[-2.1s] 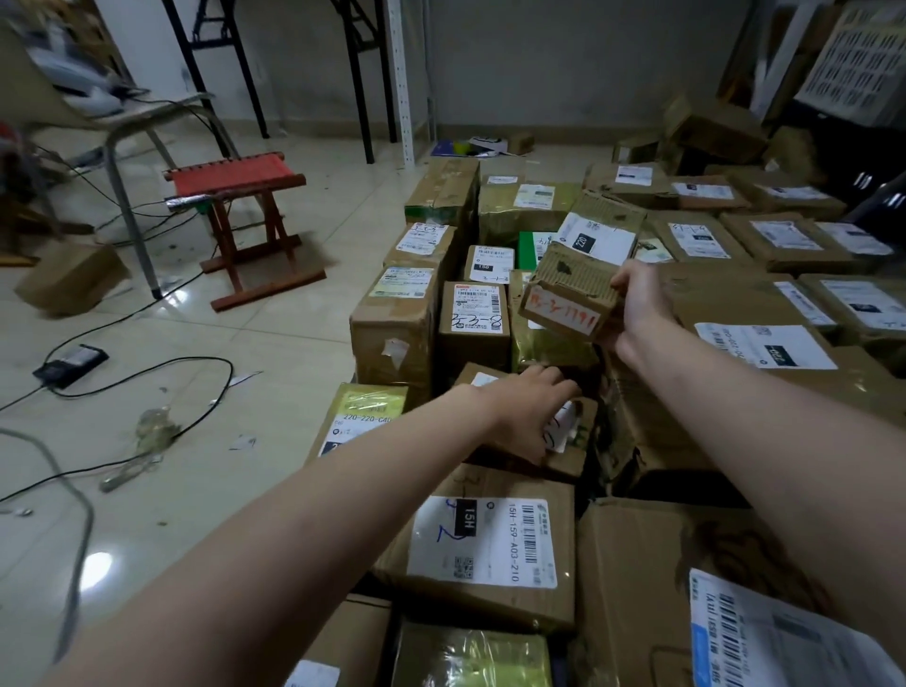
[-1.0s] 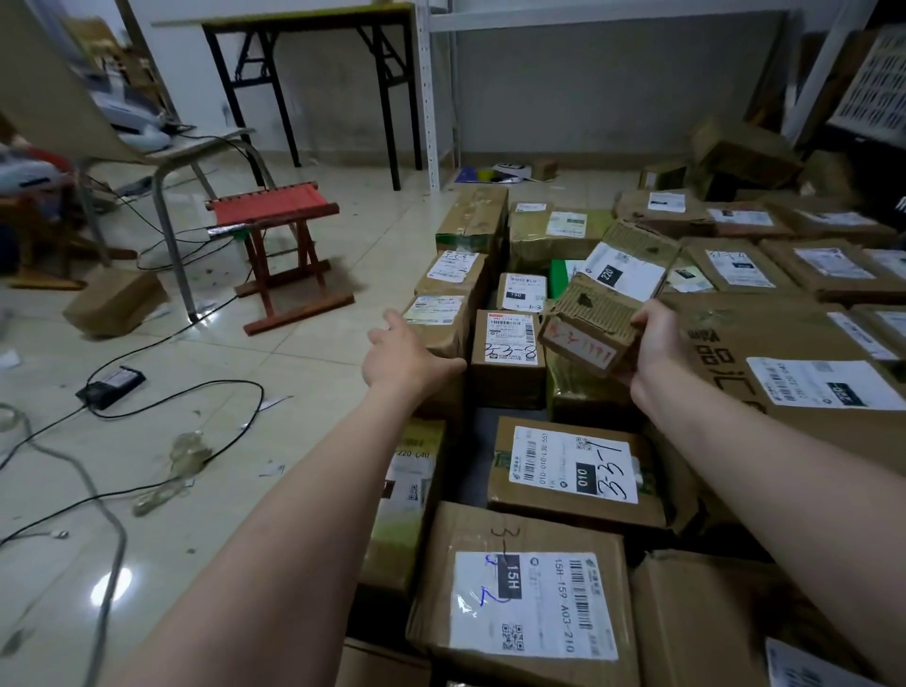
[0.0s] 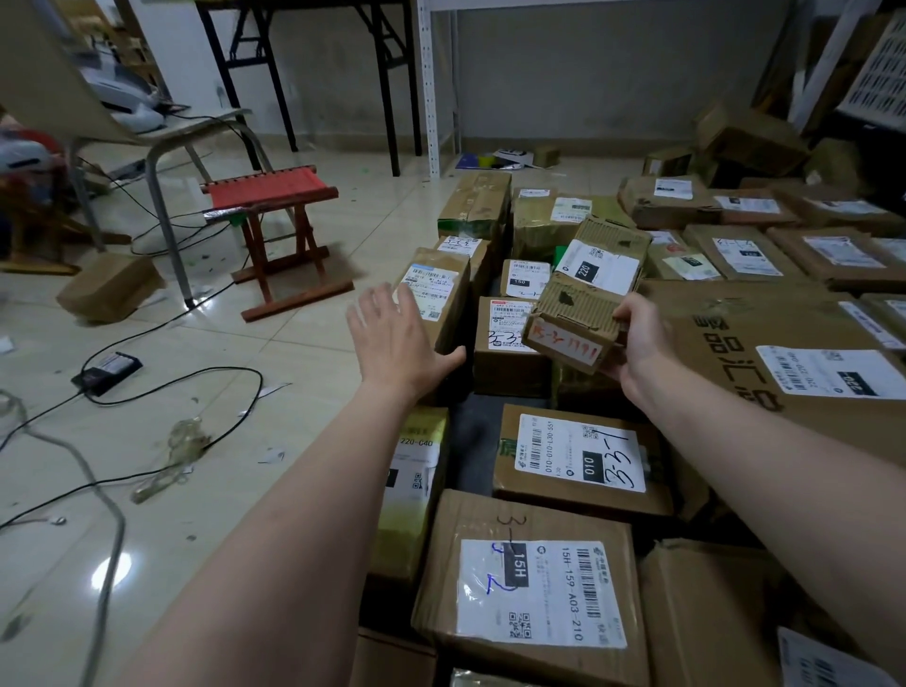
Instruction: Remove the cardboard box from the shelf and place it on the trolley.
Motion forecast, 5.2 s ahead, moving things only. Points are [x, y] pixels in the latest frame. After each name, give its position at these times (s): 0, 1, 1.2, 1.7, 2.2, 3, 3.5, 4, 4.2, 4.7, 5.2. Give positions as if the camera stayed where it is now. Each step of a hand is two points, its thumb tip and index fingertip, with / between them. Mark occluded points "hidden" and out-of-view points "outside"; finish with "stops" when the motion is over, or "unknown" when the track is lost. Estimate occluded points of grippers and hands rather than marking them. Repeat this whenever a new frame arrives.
worn corrugated box with red handwriting: [587, 293] [569, 288] [579, 284] [565, 287] [575, 284] [600, 277] [627, 273] [583, 271] [587, 266] [587, 276] [590, 282]
long brown box with blue-edged label: [429, 305] [409, 322] stops
yellow-taped box labelled 220: [406, 489] [430, 481] [437, 486] [449, 452] [470, 396] [451, 400] [451, 400] [464, 405] [474, 407] [470, 405] [481, 388]
flat box labelled 010 and 3-3-1: [582, 460] [582, 460] [582, 460] [582, 460] [582, 460] [586, 451] [604, 465] [594, 471] stops
left hand: [463, 345]/[397, 292] [478, 442]/[413, 397] [480, 447]/[430, 425] [491, 452]/[428, 419] [494, 405]/[443, 360] [576, 487]/[575, 397] [620, 501]/[576, 402] [480, 455]/[425, 373] [495, 443]/[439, 375] [448, 437]/[441, 371] [453, 403]/[455, 339]
right hand: [614, 309]/[601, 308] [594, 303]/[587, 302] [605, 300]/[598, 301] [594, 303]/[587, 301] [603, 298]/[592, 301] [629, 295]/[608, 299] [659, 291]/[637, 295] [614, 287]/[595, 291] [619, 284]/[605, 289] [616, 294]/[599, 299] [618, 303]/[597, 304]

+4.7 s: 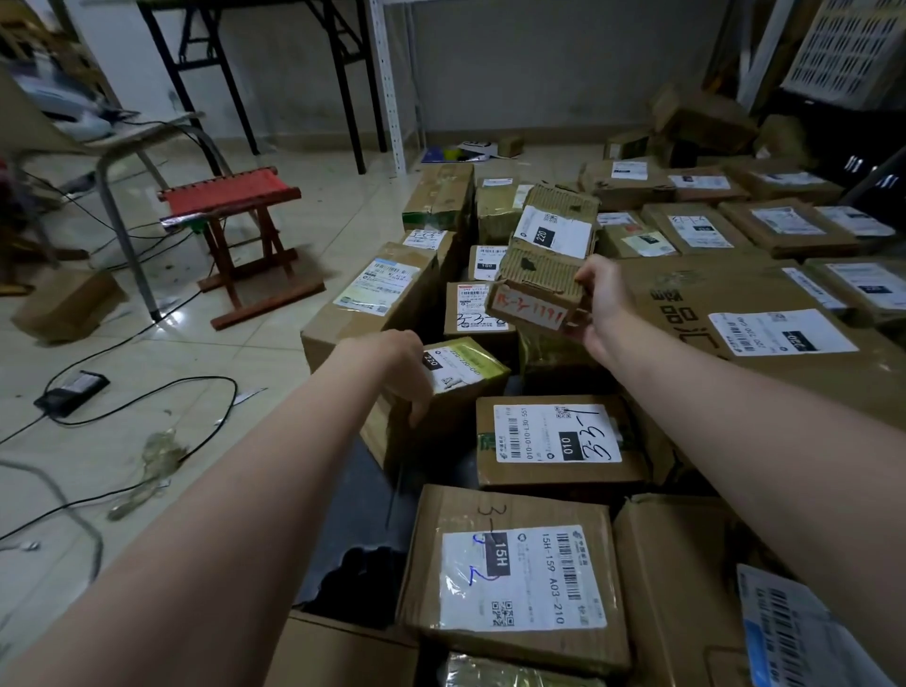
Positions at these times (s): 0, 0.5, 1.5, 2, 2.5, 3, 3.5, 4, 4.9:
worn corrugated box with red handwriting: [544, 258] [547, 264] [553, 255] [565, 257] [578, 244] [565, 251] [561, 249] [544, 246] [545, 233]
yellow-taped box labelled 220: [436, 390] [445, 372] [413, 443] [414, 413] stops
left hand: [420, 423]/[410, 360] [422, 390]/[423, 329] [468, 420]/[404, 385] [481, 343]/[444, 323] [509, 325]/[450, 305] [511, 320]/[443, 302] [511, 320]/[461, 301] [419, 304]/[348, 267] [352, 297]/[310, 257]
right hand: [572, 273]/[557, 280] [574, 282]/[556, 284] [580, 276]/[563, 278] [589, 274]/[572, 278] [594, 266]/[581, 269] [587, 276]/[575, 278] [585, 272]/[572, 275] [571, 266]/[555, 266] [572, 258]/[560, 261]

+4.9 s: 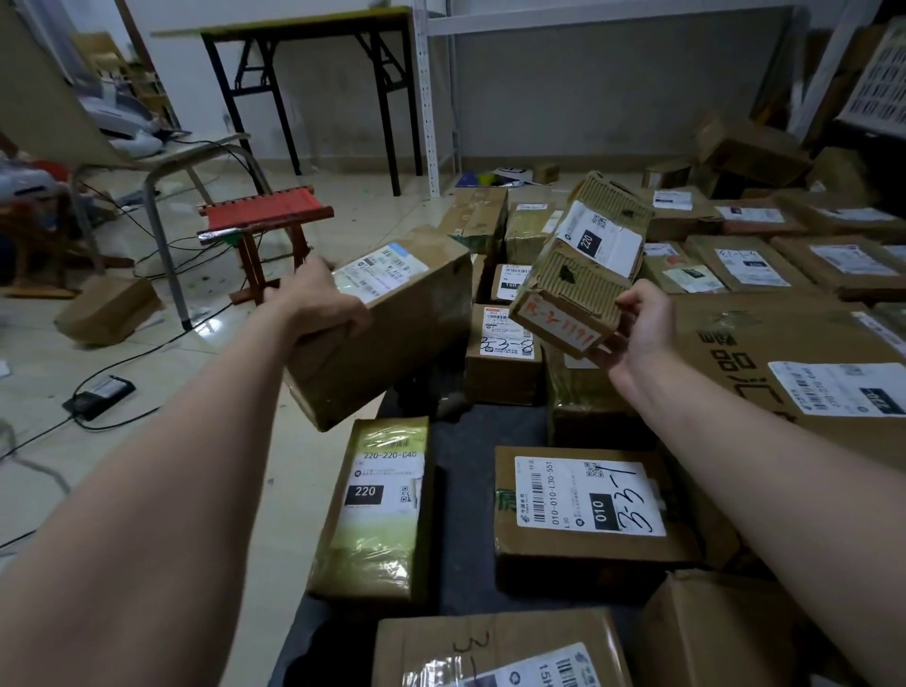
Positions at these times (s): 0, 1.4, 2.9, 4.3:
worn corrugated box with red handwriting: [583, 263] [501, 256] [555, 266] [539, 275]
long brown box with blue-edged label: [379, 323] [407, 432] stops
yellow-taped box labelled 220: [375, 503] [383, 505] [437, 258] [444, 331]
left hand: [372, 322]/[333, 278] [418, 410]/[350, 377] [473, 262]/[411, 227] [457, 340]/[424, 339]
right hand: [612, 293]/[598, 295] [540, 273]/[532, 279] [581, 292]/[580, 296] [567, 296]/[561, 299]

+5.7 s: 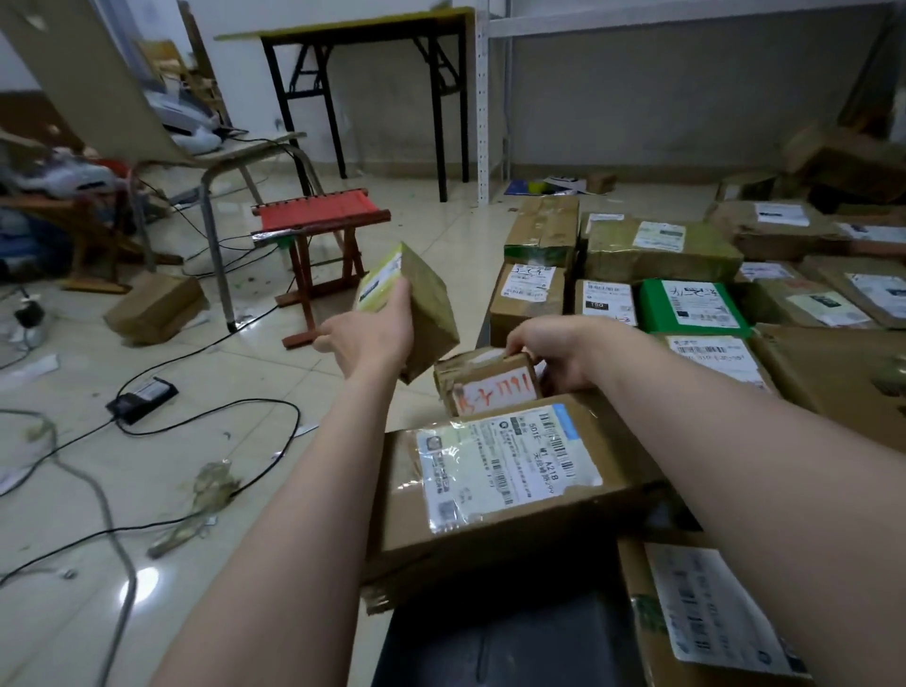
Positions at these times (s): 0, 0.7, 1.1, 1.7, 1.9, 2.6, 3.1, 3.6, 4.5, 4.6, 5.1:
worn corrugated box with red handwriting: [488, 382] hidden hidden [476, 368] stops
yellow-taped box labelled 220: [408, 309] [437, 343] [453, 336] [492, 334] [528, 306] [684, 249] [695, 261] [698, 259] [672, 275] [673, 276] [683, 273]
small brown box with scribbled label: hidden hidden [533, 359] [538, 364] [540, 365] [546, 370] [553, 367] [548, 358] [574, 355] [576, 363] [576, 364]
left hand: [400, 277]/[341, 326] [445, 309]/[377, 345] [470, 315]/[405, 342] [488, 321]/[467, 390] [524, 343]/[493, 366] [563, 391]/[491, 365] [584, 392]/[520, 364] [599, 380]/[519, 362] [558, 349]/[516, 353] [560, 356]/[522, 356] [566, 368]/[512, 333]
right hand: [513, 357]/[511, 358] [495, 405]/[506, 402] [514, 390]/[527, 388] [494, 318]/[494, 347] [541, 292]/[531, 315] [710, 250]/[673, 272] [721, 268]/[686, 289] [729, 266]/[685, 286] [698, 285]/[661, 302] [698, 285]/[661, 303] [715, 285]/[671, 303]

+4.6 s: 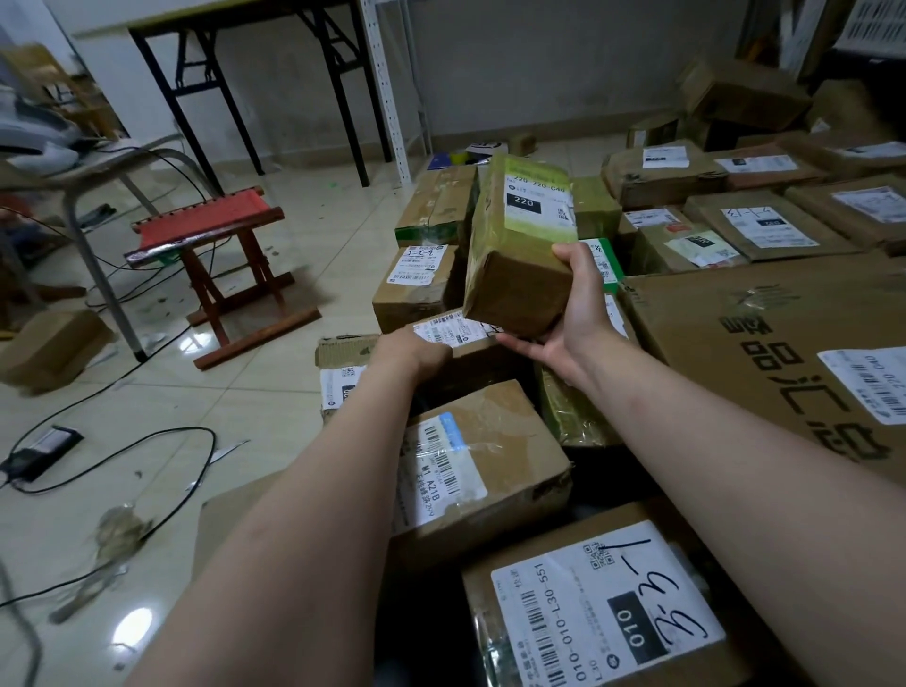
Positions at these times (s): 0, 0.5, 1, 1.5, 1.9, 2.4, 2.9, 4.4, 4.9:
worn corrugated box with red handwriting: [343, 374] [343, 374] [343, 374] [343, 374] [343, 374] [343, 374] [322, 392] [349, 437] hidden
long brown box with blue-edged label: [413, 489] [413, 489] [413, 489] [413, 489] [413, 489] [413, 489] hidden [372, 533] [413, 484]
yellow-taped box labelled 220: [521, 244] [529, 239] [542, 240] [538, 241] [540, 239] [546, 238] [545, 244] [498, 246] [524, 232]
left hand: [443, 340]/[412, 345] [453, 350]/[402, 321] [467, 384]/[415, 344] [463, 379]/[424, 351] [461, 379]/[426, 354] [488, 344]/[421, 341] [383, 388]/[355, 366] [496, 406]/[425, 398] [447, 501]/[475, 375]
right hand: [543, 250]/[519, 272] [557, 248]/[528, 271] [572, 250]/[537, 274] [577, 253]/[536, 274] [581, 257]/[537, 274] [586, 261]/[539, 275] [585, 261]/[540, 278] [534, 257]/[498, 276] [568, 229]/[523, 260]

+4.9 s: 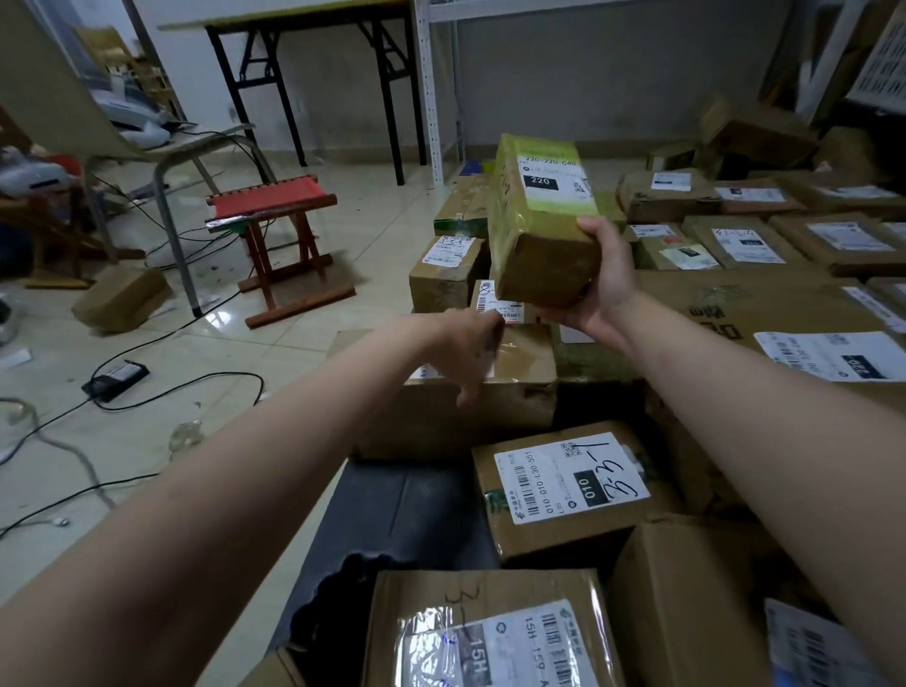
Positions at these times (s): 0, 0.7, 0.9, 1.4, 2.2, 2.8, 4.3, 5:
long brown box with blue-edged label: [446, 390] [447, 362] stops
yellow-taped box labelled 220: [542, 220] [388, 298] [349, 441] [310, 506] [391, 489] stops
flat box labelled 010 and 3-3-1: [572, 487] [572, 487] [572, 487] [572, 487] [564, 485] [576, 469] stops
brown box labelled 15H: [493, 637] [493, 637] [493, 637] [493, 637] [493, 637] [493, 637] [529, 631] [511, 595]
flat brown box labelled 032: [272, 671] [272, 671] [272, 671] [272, 671] [272, 671] outside [299, 684] [303, 667]
left hand: [468, 407]/[495, 327] [323, 212]/[377, 276] [319, 328]/[343, 359] [265, 464]/[285, 496] [356, 433]/[350, 465] [264, 541]/[262, 557] [295, 567]/[291, 579] [311, 528]/[289, 548]
right hand: [572, 217]/[540, 241] [443, 328]/[413, 331] [452, 458]/[417, 444] [413, 434]/[422, 430] [510, 538]/[515, 467] outside/[284, 671] outside/[390, 624] unknown

